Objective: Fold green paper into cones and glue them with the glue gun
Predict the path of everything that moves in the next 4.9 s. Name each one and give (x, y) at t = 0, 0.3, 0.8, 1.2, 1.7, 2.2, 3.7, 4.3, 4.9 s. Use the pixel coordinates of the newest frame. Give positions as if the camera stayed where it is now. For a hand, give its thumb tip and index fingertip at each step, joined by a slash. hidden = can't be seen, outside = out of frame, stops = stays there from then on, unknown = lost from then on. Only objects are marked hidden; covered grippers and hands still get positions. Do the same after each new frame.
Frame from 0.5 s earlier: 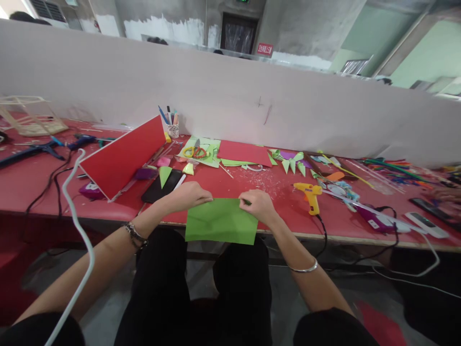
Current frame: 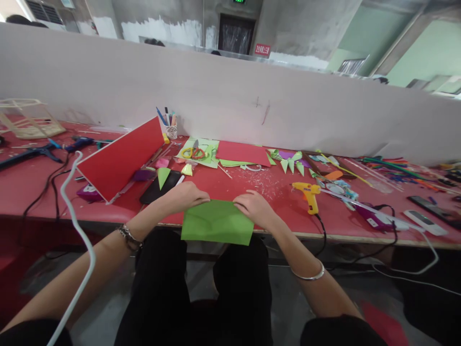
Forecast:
green paper sheet: (218, 222) (214, 224) (232, 218) (225, 206) (220, 207) (221, 203) (225, 212) stops
left hand: (207, 199)/(204, 201) (222, 199)/(217, 201) (187, 187)/(184, 192) (208, 202)/(212, 199) (226, 208)/(224, 205) (226, 209)/(220, 208) (210, 193)/(215, 188) (220, 191)/(223, 185) (221, 200)/(223, 191)
right hand: (236, 203)/(233, 203) (225, 202)/(225, 206) (251, 198)/(253, 206) (247, 192)/(243, 194) (212, 219)/(218, 200) (215, 224)/(215, 202) (259, 193)/(261, 192) (258, 206)/(259, 199) (258, 206)/(265, 199)

